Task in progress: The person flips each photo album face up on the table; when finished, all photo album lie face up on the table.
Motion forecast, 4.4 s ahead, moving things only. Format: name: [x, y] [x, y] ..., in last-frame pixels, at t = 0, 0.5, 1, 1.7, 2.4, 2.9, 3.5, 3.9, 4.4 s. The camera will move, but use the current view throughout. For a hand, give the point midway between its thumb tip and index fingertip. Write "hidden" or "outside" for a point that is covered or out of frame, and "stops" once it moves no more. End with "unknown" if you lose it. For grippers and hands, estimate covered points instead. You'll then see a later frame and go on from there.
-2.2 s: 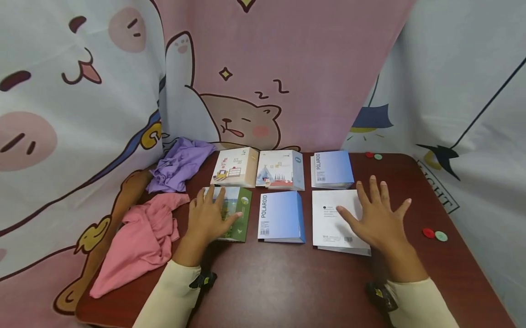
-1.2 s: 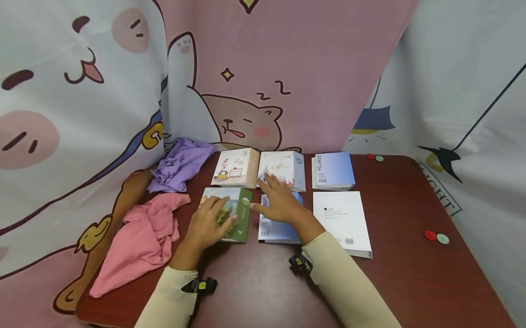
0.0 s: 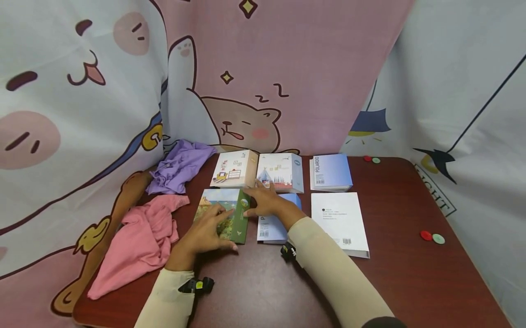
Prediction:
green landscape photo album: [223, 215] [223, 215] [228, 212] [232, 208] [221, 208] [217, 210] [221, 218] stops
left hand: [242, 229] [241, 228] [240, 224] [234, 216] [215, 212] [205, 216] [210, 221] [210, 218] [240, 216]
right hand: [248, 202] [250, 204] [250, 199] [244, 190] [231, 206] [232, 216] [233, 221] [237, 218] [261, 207]

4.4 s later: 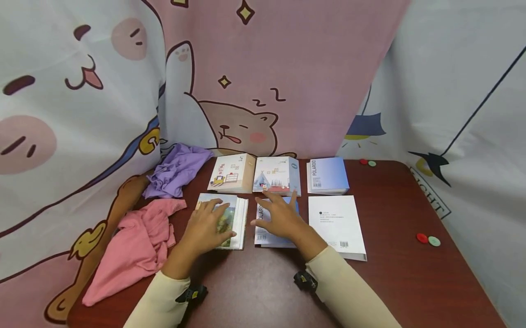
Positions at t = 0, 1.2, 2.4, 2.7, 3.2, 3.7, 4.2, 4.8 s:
left hand: [238, 219] [290, 232] [291, 231] [291, 229] [286, 225] [278, 222] [270, 223] [268, 224]
right hand: [259, 211] [294, 204] [296, 201] [296, 199] [296, 199] [290, 204] [285, 214] [287, 219]

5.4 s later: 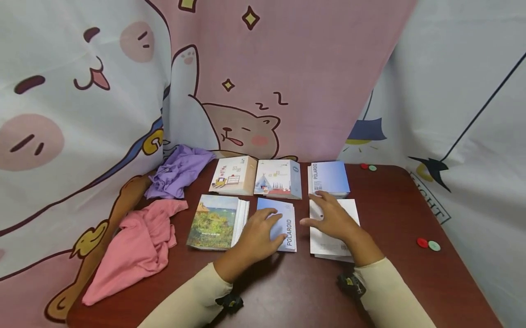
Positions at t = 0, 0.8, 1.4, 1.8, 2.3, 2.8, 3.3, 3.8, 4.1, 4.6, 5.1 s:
white photo album: [337, 230] [337, 230] [338, 231] [338, 231] [344, 227] [346, 225] [338, 223] [335, 227] [338, 230] stops
left hand: [289, 226] [345, 246] [349, 248] [349, 248] [350, 244] [348, 237] [341, 232] [336, 233] [331, 236] [330, 239] [338, 226]
right hand: [312, 208] [359, 210] [361, 210] [361, 211] [364, 205] [366, 204] [353, 208] [349, 219] [348, 221] [348, 222] [351, 213]

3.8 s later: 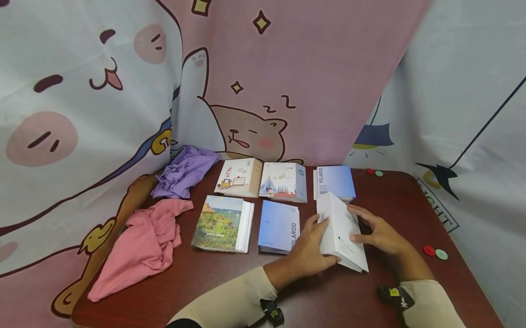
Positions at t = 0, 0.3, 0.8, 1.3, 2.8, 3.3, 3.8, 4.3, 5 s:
left hand: [341, 238] [336, 240] [335, 243] [343, 231] [342, 197] [345, 190] [344, 175] [334, 177] [331, 186]
right hand: [355, 224] [354, 226] [353, 226] [356, 218] [354, 187] [360, 175] [355, 176] [350, 187] [352, 192]

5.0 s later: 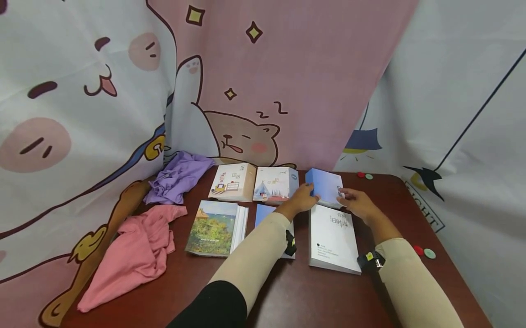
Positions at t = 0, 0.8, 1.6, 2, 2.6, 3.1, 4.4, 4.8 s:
photo album with tent illustration: [275, 185] [275, 185] [275, 185] [277, 187] [279, 183] [285, 176] [278, 181] [278, 183]
left hand: [323, 189] [304, 180] [286, 188] [287, 194] [285, 191] [293, 183] [274, 180] [271, 181]
right hand: [344, 194] [326, 183] [296, 184] [296, 189] [297, 184] [305, 163] [293, 189] [292, 188]

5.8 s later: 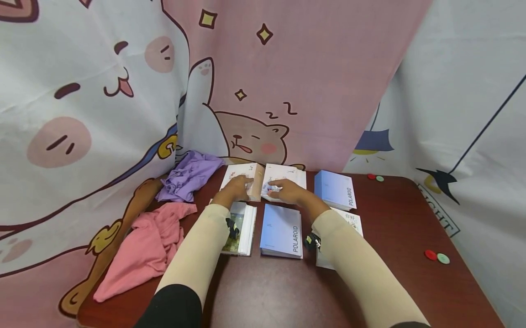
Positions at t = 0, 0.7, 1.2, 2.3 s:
left hand: [257, 189] [254, 184] [250, 174] [236, 173]
right hand: [273, 188] [262, 189] [260, 177] [259, 183]

